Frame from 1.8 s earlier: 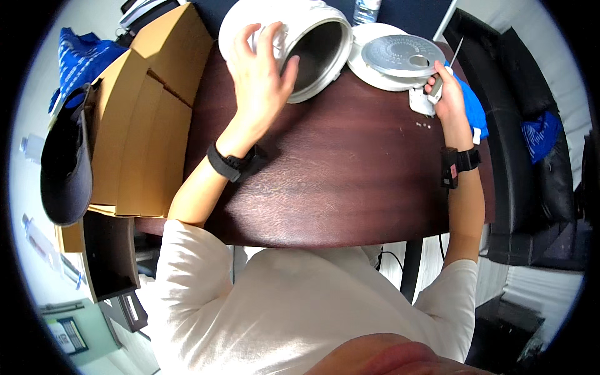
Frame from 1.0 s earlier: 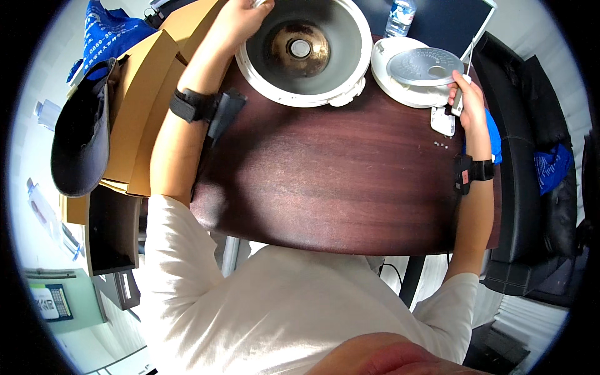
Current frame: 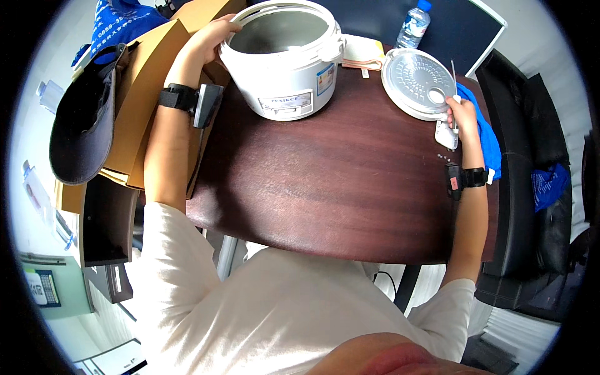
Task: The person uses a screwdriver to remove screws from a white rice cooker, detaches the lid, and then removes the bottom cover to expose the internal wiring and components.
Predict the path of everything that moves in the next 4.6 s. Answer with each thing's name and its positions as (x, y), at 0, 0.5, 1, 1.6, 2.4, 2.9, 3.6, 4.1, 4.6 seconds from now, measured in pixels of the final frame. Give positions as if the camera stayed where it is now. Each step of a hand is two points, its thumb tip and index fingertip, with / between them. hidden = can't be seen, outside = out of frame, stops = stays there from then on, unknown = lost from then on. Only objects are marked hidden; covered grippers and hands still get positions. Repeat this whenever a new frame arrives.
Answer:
white rice cooker body: (282, 62) (281, 63) (293, 79) (296, 79) (298, 70) (313, 82) (337, 104) (345, 106) (341, 101)
screwdriver with gray and white handle: (456, 100) (451, 93) (405, 114) (406, 120) (409, 144) (413, 153) (404, 176) (384, 189) (385, 184)
left hand: (238, 24)/(240, 13) (236, 29)/(238, 15) (256, 52)/(235, 36) (284, 77)/(260, 55) (275, 20)/(253, 32) (333, 20)/(295, 28) (377, 71)/(342, 62) (369, 116)/(352, 83) (368, 118)/(342, 90)
right hand: (446, 97)/(447, 107) (439, 94)/(441, 92) (391, 117)/(390, 116) (393, 126)/(393, 124) (402, 151)/(406, 143) (407, 159)/(414, 148) (396, 180)/(405, 174) (375, 193)/(384, 190) (375, 188)/(383, 187)

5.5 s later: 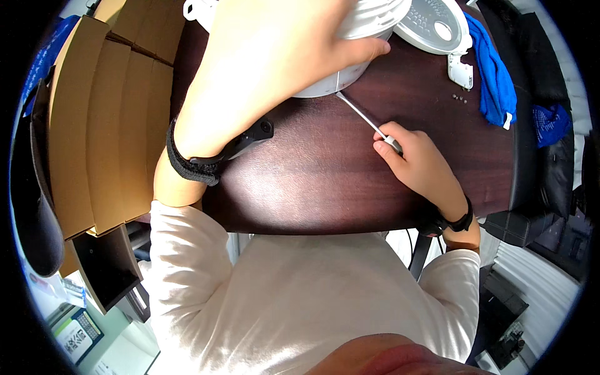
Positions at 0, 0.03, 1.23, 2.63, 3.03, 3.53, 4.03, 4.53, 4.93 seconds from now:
white rice cooker body: (342, 42) (343, 43) (376, 47) (236, 12) (249, 16) (298, 32) (360, 63) (350, 65) (304, 39)
screwdriver with gray and white handle: (387, 139) (388, 139) (388, 147) (378, 132) (388, 133) (398, 157) (390, 169) (393, 159) (419, 148)
left hand: (372, 40)/(324, 26) (373, 41)/(325, 25) (383, 59)/(346, 33) outside outside outside (420, 41)/(363, 24) (355, 68)/(306, 24) outside
right hand: (376, 144)/(381, 141) (378, 144)/(382, 141) (378, 150)/(381, 140) (388, 115)/(355, 134) (400, 110)/(369, 134) (408, 138)/(384, 153) (397, 156)/(372, 163) (391, 161)/(381, 163) (422, 161)/(417, 140)

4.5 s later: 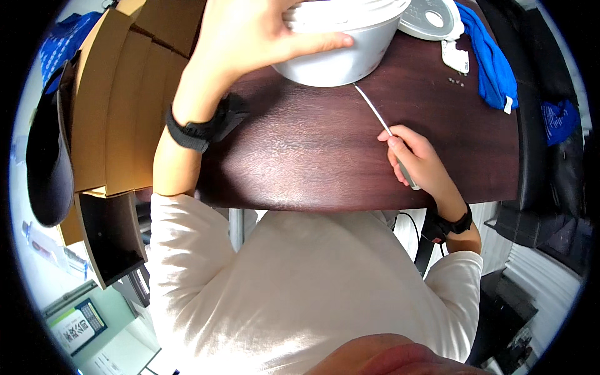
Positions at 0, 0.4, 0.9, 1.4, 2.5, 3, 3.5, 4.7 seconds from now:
white rice cooker body: (336, 39) (297, 21) (321, 22) (322, 28) (284, 4) (283, 1) (300, 5) (289, 3)
screwdriver with gray and white handle: (392, 138) (416, 124) (393, 116) (385, 117) (404, 53) outside (383, 20) (392, 23)
left hand: (340, 40)/(298, 9) outside outside outside outside outside outside outside
right hand: (389, 139)/(380, 142) (420, 138)/(414, 117) (397, 128)/(390, 109) (388, 130)/(384, 110) (410, 58)/(404, 48) (415, 2)/(417, 20) (396, 19)/(401, 27) (399, 17)/(400, 22)

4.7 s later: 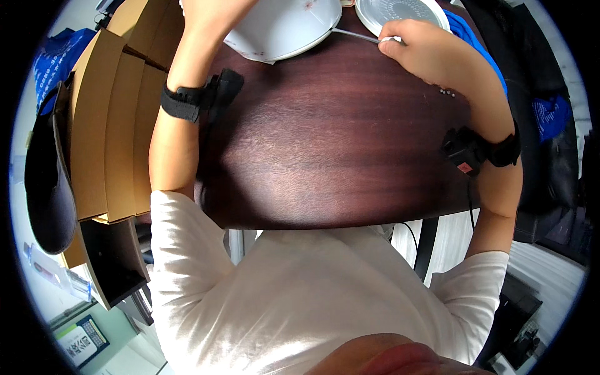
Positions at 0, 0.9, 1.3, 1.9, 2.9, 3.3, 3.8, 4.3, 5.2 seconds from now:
white rice cooker body: (281, 25) (258, 23) (255, 25) (250, 27) (258, 35) (264, 34) (259, 30) (232, 22) (218, 16)
screwdriver with gray and white handle: (382, 40) (391, 57) (393, 36) (397, 56) (378, 75) (371, 78) (369, 56) (353, 8) (331, 14)
left hand: outside outside outside outside/(168, 2) (193, 8)/(193, 18) (278, 39)/(248, 12) outside outside outside
right hand: (389, 35)/(391, 38) (394, 60)/(391, 57) (394, 42)/(388, 35) (399, 61)/(391, 57) (378, 80)/(375, 76) (369, 84)/(368, 79) (377, 55)/(378, 62) (366, 8)/(370, 25) (335, 17)/(327, 19)

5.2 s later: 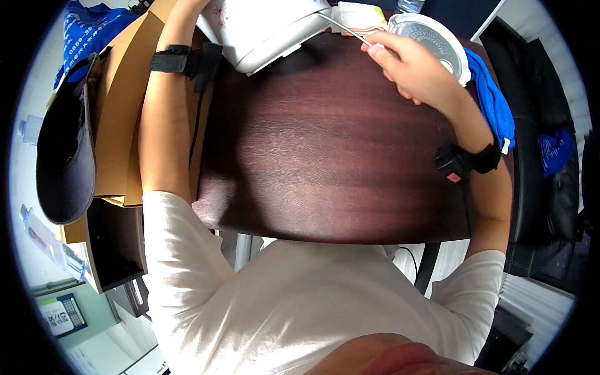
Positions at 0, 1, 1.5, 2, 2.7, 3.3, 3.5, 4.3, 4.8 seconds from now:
white rice cooker body: (262, 26) (298, 38) (300, 37) (276, 33) (272, 34) (283, 36) (286, 39) (264, 62) (276, 57)
screwdriver with gray and white handle: (370, 45) (397, 21) (404, 47) (394, 58) (380, 78) (370, 84) (384, 94) (416, 108) (408, 92)
left hand: outside outside outside outside outside outside outside (196, 81)/(200, 87) (247, 113)/(245, 99)
right hand: (375, 49)/(366, 49) (388, 27)/(415, 34) (393, 46)/(416, 61) (391, 62)/(400, 83) (379, 79)/(391, 102) (368, 86)/(384, 108) (381, 95)/(399, 118) (408, 116)/(420, 119) (396, 103)/(415, 100)

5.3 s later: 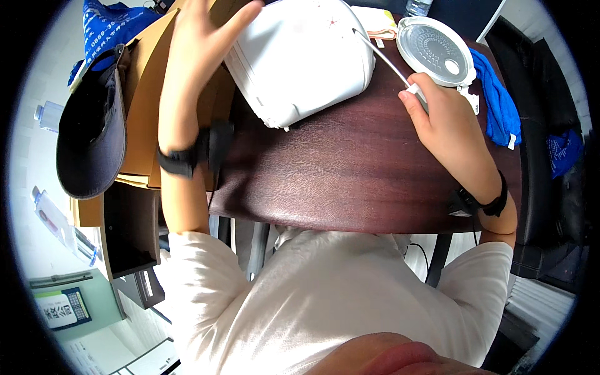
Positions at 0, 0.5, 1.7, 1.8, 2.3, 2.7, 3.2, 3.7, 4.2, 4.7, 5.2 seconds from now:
white rice cooker body: (300, 58) (310, 72) (319, 77) (318, 77) (327, 70) (321, 69) (322, 69) (332, 79) (323, 65) (329, 73) (347, 87)
screwdriver with gray and white handle: (412, 88) (416, 131) (429, 29) (428, 26) (401, 11) (385, 30) (387, 21) (430, 56) (404, 78) (439, 130) (435, 166)
left hand: (260, 14)/outside (325, 56)/(290, 7) (340, 66)/(299, 7) (337, 65)/(296, 9) (345, 63)/(306, 2) (335, 66)/(299, 3) (340, 68)/(302, 7) (369, 98)/(347, 24) (344, 124)/(347, 67) (341, 96)/(315, 20) (350, 93)/(328, 32)
right hand: (404, 94)/(417, 91) (404, 135)/(410, 122) (401, 21)/(416, 39) (395, 17)/(410, 35) (369, 20)/(408, 35) (365, 32)/(367, 36) (366, 31)/(367, 31) (408, 55)/(408, 55) (381, 93)/(389, 63) (433, 138)/(428, 127) (426, 171)/(428, 155)

